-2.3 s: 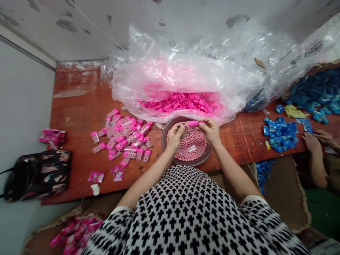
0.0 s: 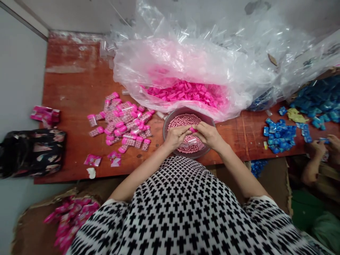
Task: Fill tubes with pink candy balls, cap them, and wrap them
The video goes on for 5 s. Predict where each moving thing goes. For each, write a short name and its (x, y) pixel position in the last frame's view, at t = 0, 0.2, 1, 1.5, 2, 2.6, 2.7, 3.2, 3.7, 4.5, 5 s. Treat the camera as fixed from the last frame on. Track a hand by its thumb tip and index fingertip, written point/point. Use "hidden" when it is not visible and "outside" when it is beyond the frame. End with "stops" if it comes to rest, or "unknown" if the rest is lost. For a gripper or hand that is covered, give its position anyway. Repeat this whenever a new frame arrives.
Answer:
clear plastic tube: (188, 132) (186, 127) (182, 136) (153, 124) stops
pink tube cap: (193, 130) (192, 125) (186, 132) (170, 130) (157, 127) stops
clear plastic tube: (193, 142) (193, 142) (193, 142) (184, 143) (192, 132) (180, 132) (182, 131) (186, 134) (181, 125) (184, 125) (183, 133)
pink tube cap: hidden hidden hidden hidden hidden hidden hidden hidden (208, 102) (189, 123) (188, 130)
left hand: (192, 132)/(194, 128) (187, 127)/(188, 122) (182, 133)/(184, 129) (163, 134)/(163, 129) (179, 139)/(181, 136) (179, 136)/(180, 131) (182, 135)/(183, 131) (184, 136)/(185, 132) (180, 129)/(180, 125) (185, 127)/(187, 123) (186, 132)/(188, 129)
right hand: (193, 133)/(192, 131) (200, 133)/(198, 124) (190, 128)/(184, 130) (184, 147)/(182, 142) (189, 132)/(188, 133) (181, 137)/(179, 130) (183, 136)/(182, 127) (186, 139)/(186, 137) (207, 101)/(206, 101) (189, 127)/(188, 123) (189, 135)/(188, 131)

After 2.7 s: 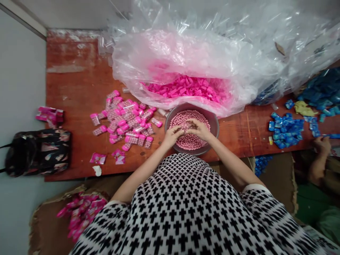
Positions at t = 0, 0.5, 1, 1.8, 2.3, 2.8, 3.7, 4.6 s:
pink tube cap: hidden hidden (211, 98) (191, 120) (192, 126) (194, 127) (187, 129) hidden
left hand: (184, 132)/(185, 127) (186, 133)/(188, 128) (182, 125)/(182, 122) (187, 123)/(189, 119) (188, 129)/(190, 125) (188, 129)/(190, 125) (178, 130)/(181, 126) (162, 112)/(165, 109)
right hand: (186, 132)/(184, 124) (189, 136)/(189, 134) (209, 96)/(209, 96) (192, 123)/(190, 119) (191, 131)/(191, 128) (197, 126)/(192, 123) (187, 125)/(182, 128) (174, 128)/(174, 129)

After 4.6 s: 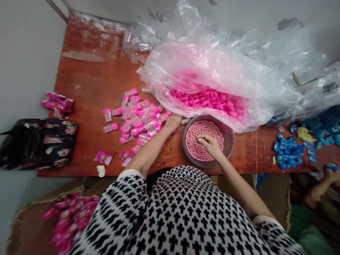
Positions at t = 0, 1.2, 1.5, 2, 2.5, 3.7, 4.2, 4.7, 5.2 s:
clear plastic tube: (200, 140) (214, 139) (199, 145) (206, 140) (211, 143) (206, 132) (219, 133) (218, 137) (218, 136)
pink tube cap: hidden hidden hidden hidden hidden (235, 115) (228, 131) (228, 138) (226, 135)
left hand: (181, 119)/(183, 116) (213, 131)/(206, 116) (195, 136)/(194, 129) (209, 144)/(207, 140) (214, 146)/(214, 142) (214, 131)/(211, 128) (226, 136)/(223, 131) (224, 141)/(224, 136) (222, 137)/(221, 131)
right hand: (199, 140)/(196, 140) (212, 141)/(210, 140) (199, 148)/(196, 147) (210, 148)/(209, 138) (215, 148)/(213, 144) (234, 114)/(236, 113) (229, 137)/(226, 127) (228, 142)/(226, 135) (233, 142)/(229, 131)

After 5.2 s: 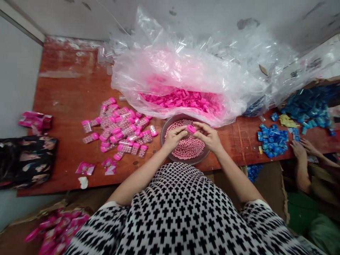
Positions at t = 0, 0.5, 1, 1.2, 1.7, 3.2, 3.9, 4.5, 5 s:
clear plastic tube: (188, 132) (188, 148) (183, 151) (172, 139) (147, 136) stops
pink tube cap: (191, 129) (192, 146) (185, 148) (175, 136) hidden hidden hidden hidden hidden
clear plastic tube: (188, 131) (188, 131) (188, 131) (188, 131) (189, 131) (180, 142) (183, 138) (179, 135) (177, 132)
left hand: (188, 132)/(190, 127) (187, 147)/(190, 143) (182, 148)/(185, 144) (169, 139)/(169, 134) (161, 137)/(161, 132) (165, 141)/(164, 136) (181, 141)/(183, 137) (179, 135)/(180, 133) (177, 132)/(178, 130)
right hand: (195, 135)/(193, 125) (192, 143)/(187, 142) (185, 141)/(180, 144) (183, 132)/(179, 133) (189, 133)/(189, 130) (177, 145)/(175, 144) (184, 143)/(182, 140) (203, 112)/(201, 112) (196, 95)/(197, 94)

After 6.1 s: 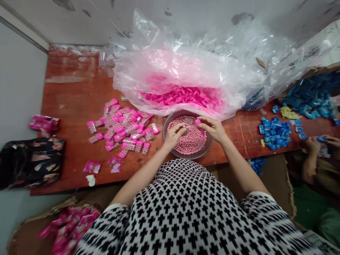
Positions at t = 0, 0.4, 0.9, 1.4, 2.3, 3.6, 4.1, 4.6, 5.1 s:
clear plastic tube: (186, 127) (184, 131) (182, 127) (184, 144) (140, 126) hidden hidden hidden hidden
pink tube cap: (198, 122) (188, 130) (187, 125) (188, 141) (141, 123) hidden hidden hidden hidden
clear plastic tube: (189, 120) (189, 120) (189, 120) (189, 120) (187, 121) (185, 134) (178, 129) (176, 122) (183, 119)
pink tube cap: hidden hidden hidden hidden hidden hidden hidden (197, 90) (189, 118)
left hand: (187, 129)/(188, 126) (186, 132)/(189, 129) (182, 127)/(184, 123) (186, 142)/(189, 139) (144, 127)/(140, 121) (184, 136)/(185, 133) (179, 129)/(180, 127) (177, 122)/(178, 120) (184, 119)/(185, 116)
right hand: (197, 127)/(195, 120) (190, 133)/(188, 131) (195, 132)/(193, 124) (188, 141)/(184, 141) (187, 123)/(187, 122) (187, 137)/(185, 136) (197, 100)/(194, 100) (196, 93)/(195, 88) (190, 120)/(188, 117)

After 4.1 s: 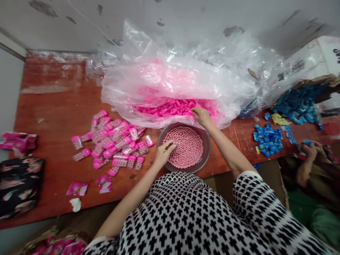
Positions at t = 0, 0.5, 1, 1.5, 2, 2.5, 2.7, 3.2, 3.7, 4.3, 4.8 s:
clear plastic tube: (175, 144) (172, 137) (181, 139) (180, 148) (179, 149) (174, 148) (176, 153) (177, 158) (138, 140) hidden hidden
pink tube cap: hidden (194, 103) (187, 135) (184, 143) (184, 145) (181, 141) (183, 147) (181, 150) (144, 132) hidden hidden
clear plastic tube: hidden hidden hidden hidden hidden hidden hidden hidden (194, 156) (195, 146) (176, 149)
left hand: (176, 145)/(177, 141) (174, 139)/(175, 135) (182, 137)/(182, 132) (182, 148)/(184, 140) (181, 148)/(183, 141) (176, 145)/(177, 138) (178, 150)/(179, 144) (178, 150)/(181, 146) (144, 139)/(140, 130) (172, 154)/(172, 148) (174, 152)/(173, 145)
right hand: (193, 113)/(191, 111) (193, 105)/(191, 100) (188, 137)/(185, 133) (187, 147)/(183, 141) (186, 149)/(182, 142) (188, 151)/(185, 137) (191, 147)/(188, 141) (181, 146)/(178, 149) (195, 159)/(193, 159) (191, 149)/(192, 147) (177, 153)/(177, 150)

